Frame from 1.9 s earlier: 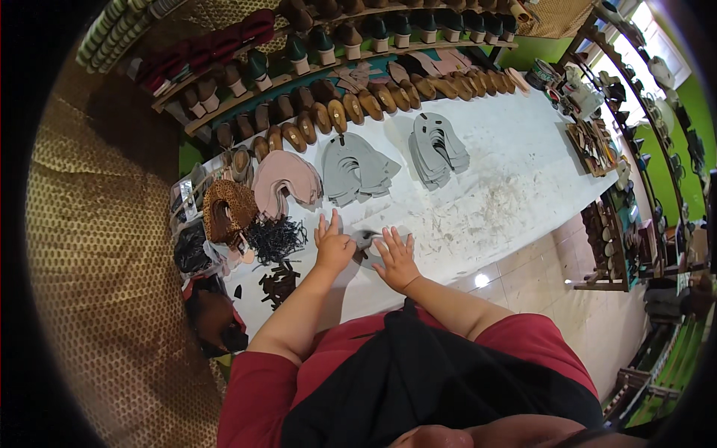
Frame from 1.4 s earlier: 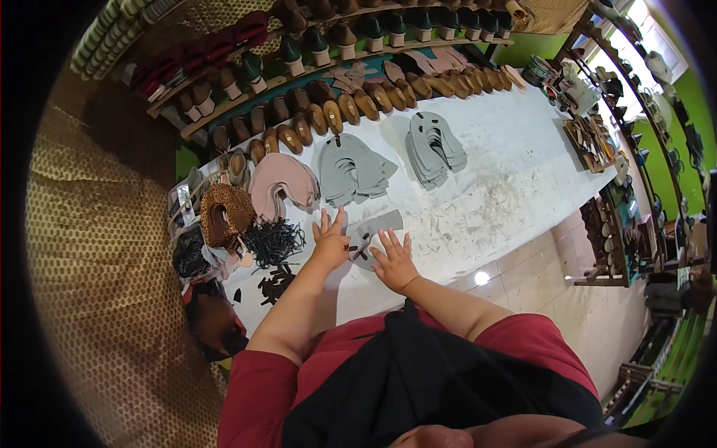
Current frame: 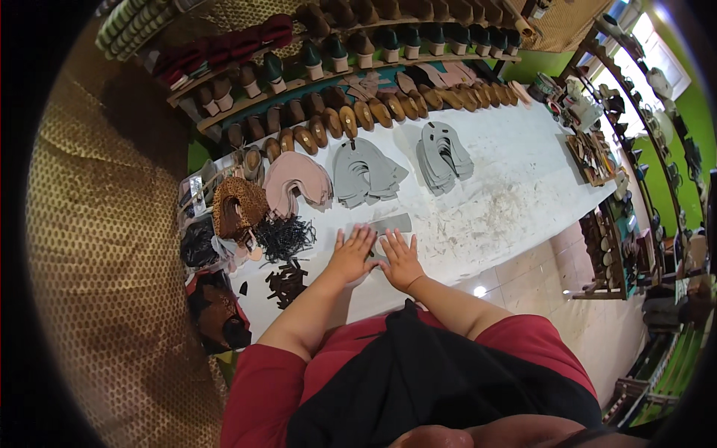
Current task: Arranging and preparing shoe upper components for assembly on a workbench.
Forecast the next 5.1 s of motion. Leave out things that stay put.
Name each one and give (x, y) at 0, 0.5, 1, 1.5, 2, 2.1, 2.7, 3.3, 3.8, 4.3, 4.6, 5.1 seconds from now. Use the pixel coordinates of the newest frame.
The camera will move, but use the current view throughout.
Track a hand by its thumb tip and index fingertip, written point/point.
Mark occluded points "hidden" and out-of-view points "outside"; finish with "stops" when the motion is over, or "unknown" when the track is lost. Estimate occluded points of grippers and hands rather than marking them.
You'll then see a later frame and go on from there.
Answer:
grey U-shaped shoe upper: (379, 235) (379, 235) (379, 235) (379, 235) (379, 235) (379, 235) (379, 235) (379, 235) (379, 235) (379, 235) (379, 235) (379, 251)
left hand: (375, 264)/(373, 233) (293, 311)/(269, 287) unknown
right hand: (381, 263)/(382, 239) (381, 262)/(378, 238) (379, 243)/(390, 214) (367, 267)/(366, 235) (372, 264)/(364, 236) (372, 262)/(363, 235) (391, 260)/(369, 251) (374, 265)/(353, 240) (371, 271)/(352, 243) (375, 272)/(354, 246) (362, 253)/(345, 237) (367, 242)/(362, 241)

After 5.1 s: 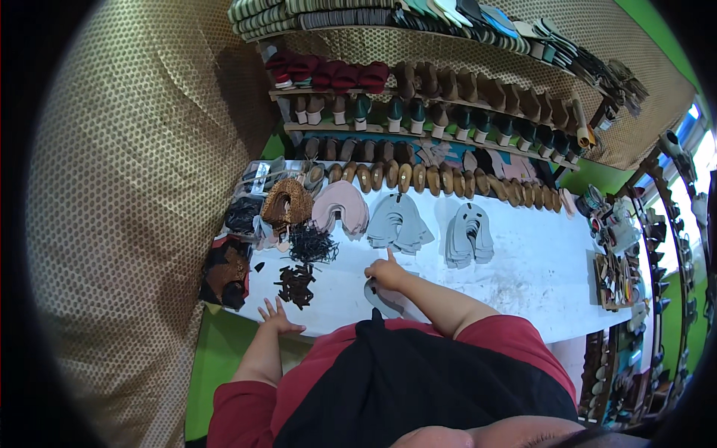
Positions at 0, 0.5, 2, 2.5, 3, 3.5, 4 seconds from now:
grey U-shaped shoe upper: (381, 291) (456, 229) (471, 228) stops
grey U-shaped shoe upper: (397, 215) (397, 215) (393, 215) (385, 251) (362, 280) (367, 279) (368, 273)
right hand: (375, 281)/(372, 278) (457, 233)/(456, 227) (405, 216)/(406, 210) (400, 249)/(398, 243) (360, 274)/(358, 251) (363, 293)/(358, 271) (325, 280)/(327, 275)

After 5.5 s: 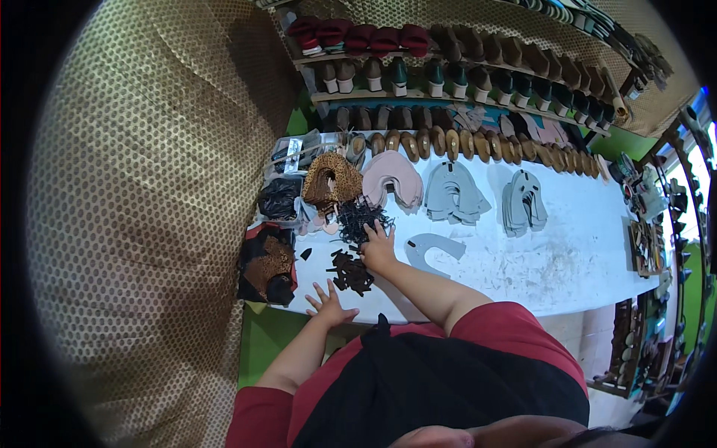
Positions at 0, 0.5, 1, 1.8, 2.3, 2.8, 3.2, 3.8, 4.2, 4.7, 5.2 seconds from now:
grey U-shaped shoe upper: (426, 248) (426, 248) (426, 248) (425, 250) (484, 261) (451, 257) stops
small dark strip: (362, 256) (380, 257) (488, 273) (508, 256) (518, 245) (473, 254) (441, 254) (442, 253) (449, 251) stops
left hand: (359, 314)/(326, 280) (359, 314)/(328, 280) (388, 273)/(380, 248) (411, 250)/(405, 243) (462, 255)/(455, 256) (431, 265)/(421, 238) (436, 270)/(426, 242) (436, 272)/(426, 242) (435, 271)/(421, 241) (439, 255)/(432, 256) (433, 255)/(436, 253)
right hand: (363, 257)/(364, 254) (381, 259)/(383, 255) (489, 278)/(491, 275) (509, 261)/(513, 259) (518, 250)/(521, 248) (476, 258)/(478, 255) (445, 254)/(445, 253) (445, 254)/(443, 248) (452, 271)/(446, 254) stops

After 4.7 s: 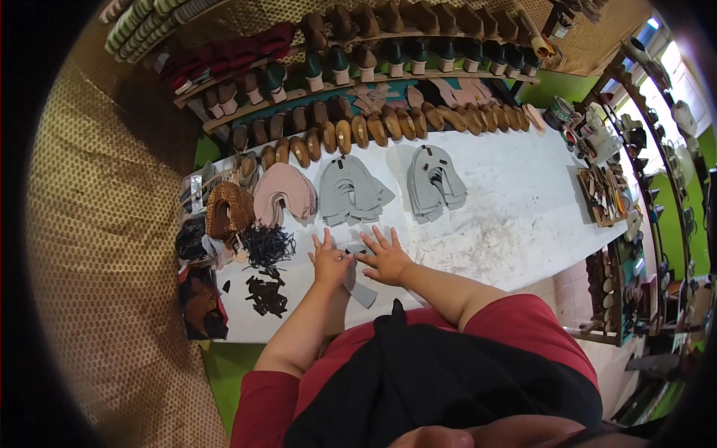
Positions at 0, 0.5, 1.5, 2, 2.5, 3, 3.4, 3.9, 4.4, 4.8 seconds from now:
left hand: (351, 259)/(345, 261) (346, 260)/(349, 256) (344, 254)/(345, 255) (342, 259)/(344, 260) (338, 259)/(338, 258) (362, 281)/(357, 251) (358, 284)/(352, 251) (270, 299)/(244, 282) (266, 308)/(240, 296) (267, 308)/(242, 297)
right hand: (365, 273)/(357, 256) (367, 271)/(361, 257) (371, 264)/(369, 241) unknown

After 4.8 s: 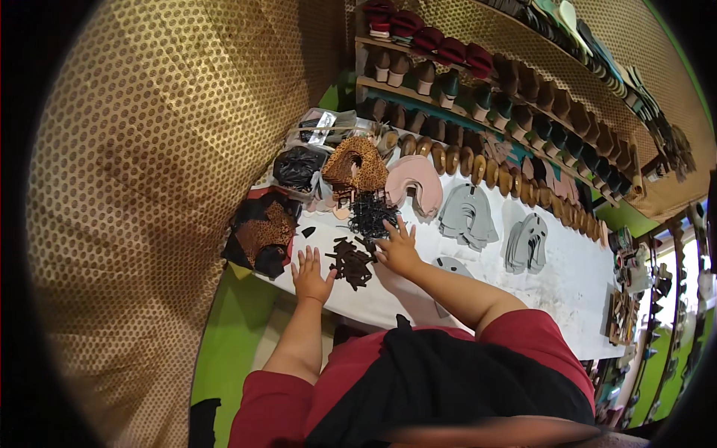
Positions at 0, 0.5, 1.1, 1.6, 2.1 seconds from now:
right hand: (376, 255)/(376, 245) (341, 252)/(339, 245) (343, 253)/(338, 248) (334, 260)/(334, 255) (339, 250)/(340, 247)

